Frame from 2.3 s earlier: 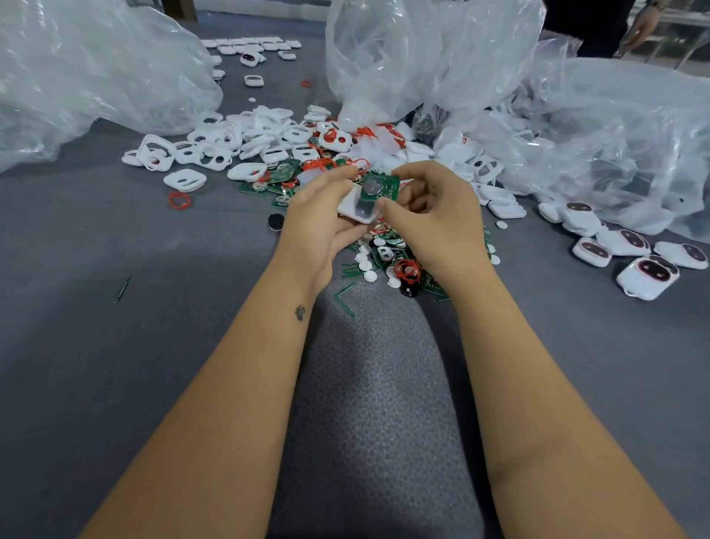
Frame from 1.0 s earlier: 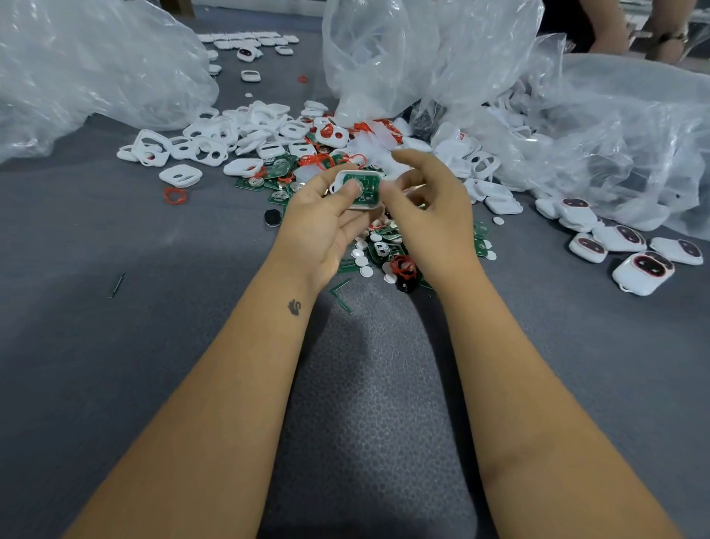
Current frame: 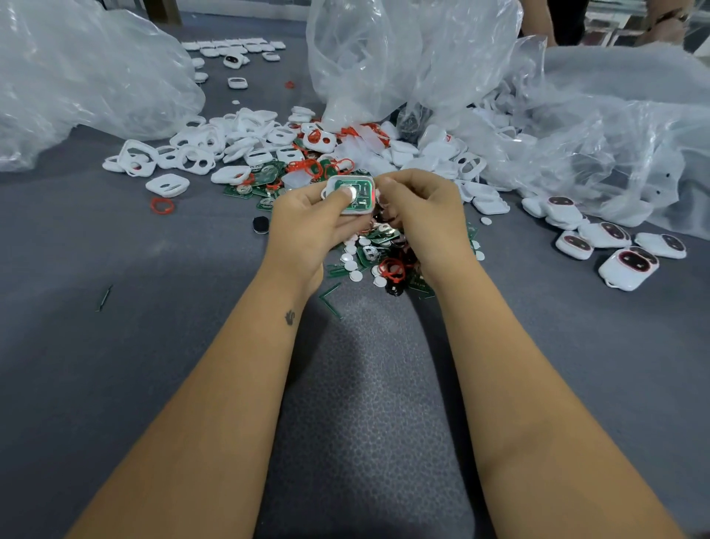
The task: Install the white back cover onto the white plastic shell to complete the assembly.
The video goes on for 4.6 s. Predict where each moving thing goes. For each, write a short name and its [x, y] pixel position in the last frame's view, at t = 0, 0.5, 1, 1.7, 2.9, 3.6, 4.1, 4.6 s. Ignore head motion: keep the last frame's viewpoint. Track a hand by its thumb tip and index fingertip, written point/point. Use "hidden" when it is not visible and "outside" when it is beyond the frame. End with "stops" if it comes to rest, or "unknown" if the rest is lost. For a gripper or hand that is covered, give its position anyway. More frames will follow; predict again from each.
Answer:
white plastic shell with red and black face: [351, 194] [348, 189] [357, 194] [355, 192] [346, 202] [359, 208] stops
white back cover: hidden hidden [391, 168] [404, 202] [398, 175] [363, 203] [370, 202] [368, 204]
left hand: [349, 193]/[361, 184] [347, 186]/[358, 182] [352, 190]/[364, 186] [352, 187]/[363, 185] [346, 202]/[350, 199] [350, 190]/[361, 196] [344, 183]/[366, 193] [362, 215]/[375, 202]
right hand: [381, 183]/[373, 185] [459, 199]/[456, 189] [402, 185]/[400, 157] [405, 189]/[396, 162] [391, 196]/[402, 163] [366, 226]/[376, 147] [381, 226]/[384, 147] [373, 229]/[381, 148]

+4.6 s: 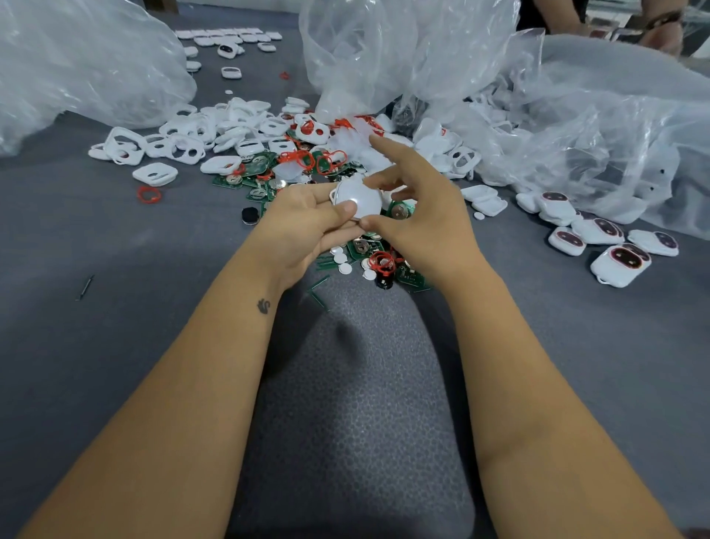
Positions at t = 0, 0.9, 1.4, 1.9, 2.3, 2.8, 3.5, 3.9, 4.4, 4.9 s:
white plastic shell with red and black face: [354, 202] [357, 204] [340, 192] [349, 202] [351, 200] [359, 195] [362, 182] [363, 187] [364, 196] [357, 179]
green circuit board: hidden [360, 204] [343, 192] hidden hidden hidden hidden hidden hidden hidden
white back cover: [358, 197] [376, 164] [381, 179] [356, 197] [355, 196] [362, 193] [365, 179] [364, 186] [364, 196] [357, 178]
left hand: [352, 208]/[365, 194] [338, 177]/[359, 194] [343, 193]/[351, 191] [321, 177]/[353, 193] [348, 212]/[362, 196] [356, 211]/[371, 178] [358, 187]/[365, 163] [359, 191]/[368, 160] [351, 182]/[359, 174] [352, 182]/[351, 164]
right hand: [363, 222]/[372, 139] [388, 183]/[406, 133] [384, 199]/[393, 143] [369, 220]/[364, 141] [361, 218]/[368, 140] [371, 192]/[369, 177] [372, 188]/[373, 171] [373, 192]/[377, 171] [370, 196]/[367, 181] [383, 174]/[378, 163]

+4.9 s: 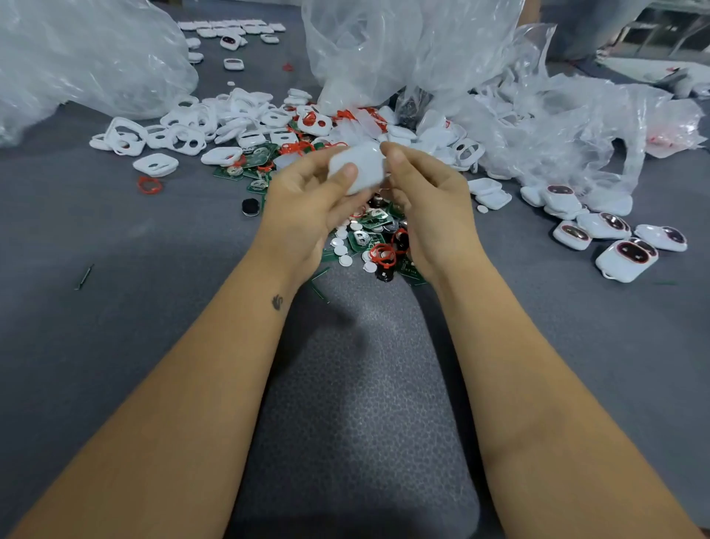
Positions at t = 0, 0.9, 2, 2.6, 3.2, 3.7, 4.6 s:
white plastic shell with red and black face: [357, 169] [367, 186] [363, 191] [367, 161] [373, 168] [380, 168] [369, 170]
white back cover: [357, 168] [367, 186] [363, 193] [367, 165] hidden hidden hidden
left hand: [353, 172]/[352, 154] [353, 177]/[353, 151] [355, 178]/[363, 167] [361, 185]/[359, 150] [346, 180]/[361, 156] [349, 173]/[348, 149] [356, 166]/[360, 149]
right hand: [384, 164]/[379, 153] [365, 182]/[369, 173] [369, 175]/[366, 169] [373, 186]/[376, 143] [376, 184]/[382, 164] [369, 181]/[375, 168] [376, 168]/[361, 164]

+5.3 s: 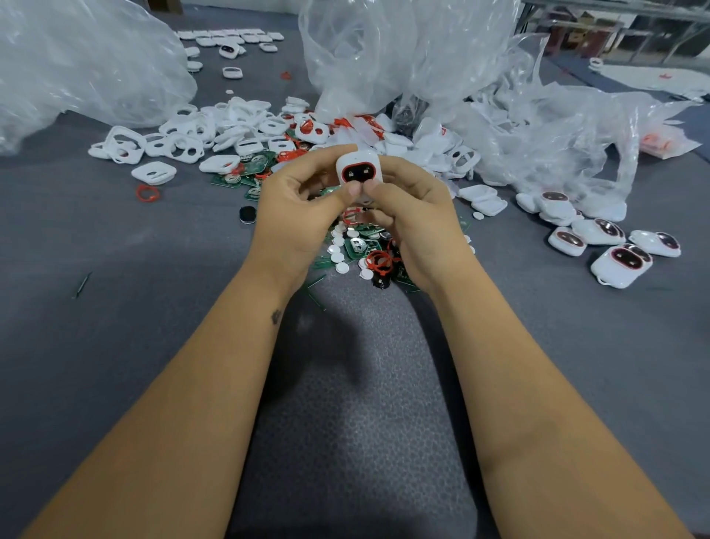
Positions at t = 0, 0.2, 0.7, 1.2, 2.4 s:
white back cover: hidden hidden [359, 181] [353, 168] hidden
left hand: [358, 191]/[357, 152] [349, 181]/[349, 152] [345, 186]/[341, 151] [330, 171]/[335, 164] [520, 230]/[531, 210]
right hand: [364, 185]/[353, 166] [364, 187]/[356, 165] [374, 187]/[373, 169] [360, 187]/[366, 165] [603, 208]/[607, 197]

